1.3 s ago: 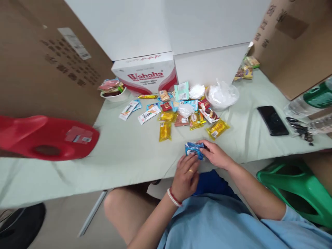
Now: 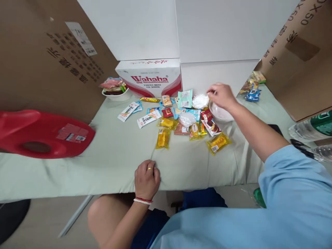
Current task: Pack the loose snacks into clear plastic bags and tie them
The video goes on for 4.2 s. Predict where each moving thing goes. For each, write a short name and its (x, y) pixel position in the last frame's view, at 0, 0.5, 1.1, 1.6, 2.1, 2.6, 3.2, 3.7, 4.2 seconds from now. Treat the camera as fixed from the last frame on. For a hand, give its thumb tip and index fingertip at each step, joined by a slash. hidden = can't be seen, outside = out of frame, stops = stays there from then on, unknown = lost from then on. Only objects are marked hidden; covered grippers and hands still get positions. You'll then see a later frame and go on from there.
small crumpled clear plastic bag: (187, 119) (195, 117) (187, 169) (185, 171) (182, 170) (175, 171) (179, 176) stops
left hand: (154, 167)/(156, 163) (154, 169)/(157, 165) (183, 170)/(180, 171) (186, 171)/(185, 171) (182, 175)/(179, 171) (177, 174)/(173, 174) (178, 179)/(181, 171) (181, 178)/(182, 176) (183, 182)/(180, 179)
right hand: (209, 94)/(207, 94) (194, 114)/(198, 116) (188, 170)/(191, 168) (187, 171)/(188, 170) (184, 171)/(187, 169) (241, 102)/(240, 100) (182, 170)/(183, 174) (184, 178)/(183, 173) (185, 175)/(187, 172)

